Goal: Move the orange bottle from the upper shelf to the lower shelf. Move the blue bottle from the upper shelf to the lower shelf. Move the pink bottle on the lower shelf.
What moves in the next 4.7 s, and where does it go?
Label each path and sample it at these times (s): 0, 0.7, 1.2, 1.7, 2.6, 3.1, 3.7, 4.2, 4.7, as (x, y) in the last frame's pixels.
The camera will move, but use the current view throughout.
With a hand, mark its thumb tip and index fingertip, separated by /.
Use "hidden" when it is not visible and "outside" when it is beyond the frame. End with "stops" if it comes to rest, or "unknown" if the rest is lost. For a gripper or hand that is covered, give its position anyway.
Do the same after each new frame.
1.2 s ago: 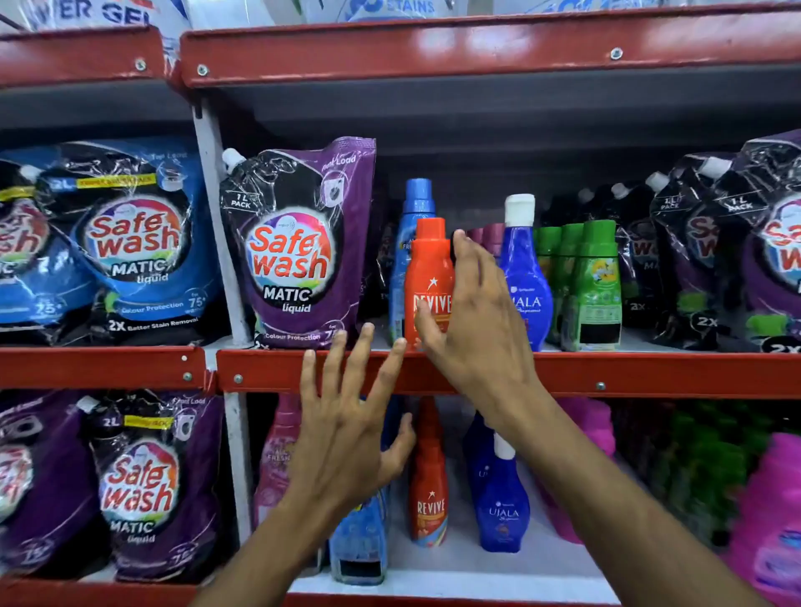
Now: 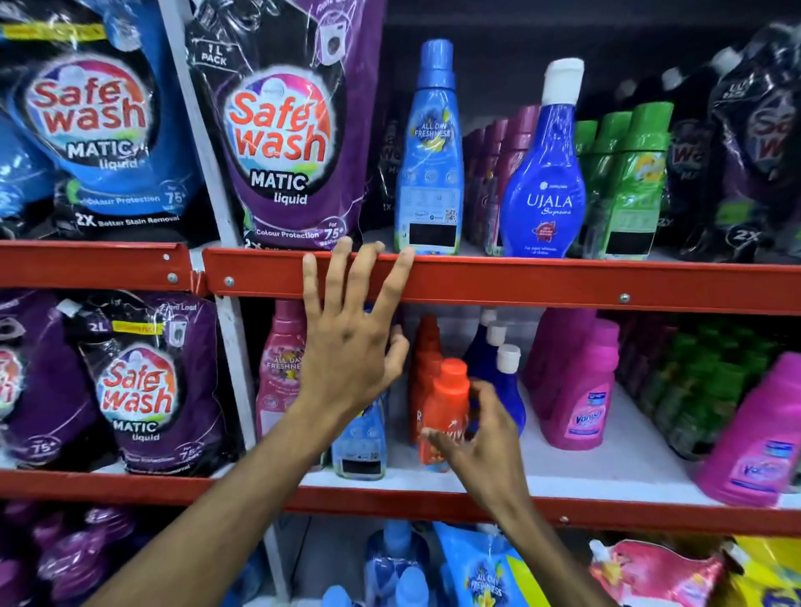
orange Revive bottle: (444, 415) (424, 428) stops
dark blue Ujala bottle: (546, 178) (546, 178) (546, 178) (625, 117) (508, 416) (514, 433) stops
pink Vanish bottle: (761, 434) (761, 434) (761, 434) (761, 434) (761, 434) (761, 434) (761, 434) (721, 416) (604, 413)
left hand: (392, 331)/(399, 245) (402, 327)/(401, 242) (457, 324)/(448, 241) (459, 328)/(462, 246) (462, 323)/(461, 245) (530, 373)/(519, 281) (626, 555)/(627, 470) (587, 555)/(592, 485) (567, 548)/(569, 484)
right hand: (421, 433)/(455, 388) (410, 438)/(443, 388) (534, 228)/(595, 182) (551, 159)/(660, 113) (476, 452)/(526, 414) (497, 462)/(552, 415) (705, 468)/outside (680, 451)/(752, 441) (575, 449)/(632, 432)

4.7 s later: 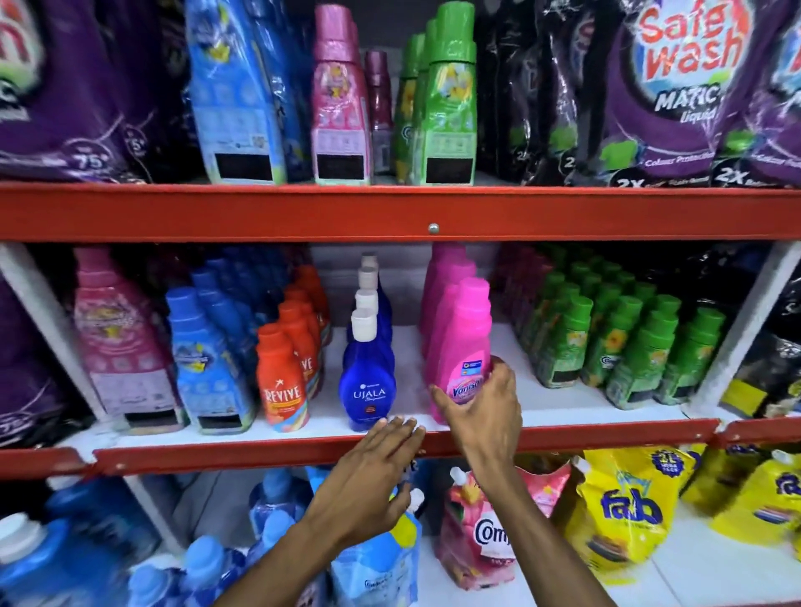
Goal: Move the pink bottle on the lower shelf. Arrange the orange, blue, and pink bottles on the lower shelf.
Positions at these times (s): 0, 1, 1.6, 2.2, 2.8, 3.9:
left hand: (413, 477)/(423, 419) (269, 416)/(260, 388) (277, 412)/(274, 391) (273, 414)/(266, 394) (346, 408)/(343, 388) (451, 407)/(437, 380)
right hand: (432, 386)/(488, 366) (292, 412)/(296, 383) (306, 412)/(302, 390) (318, 413)/(321, 393) (391, 409)/(390, 383) (484, 406)/(488, 377)

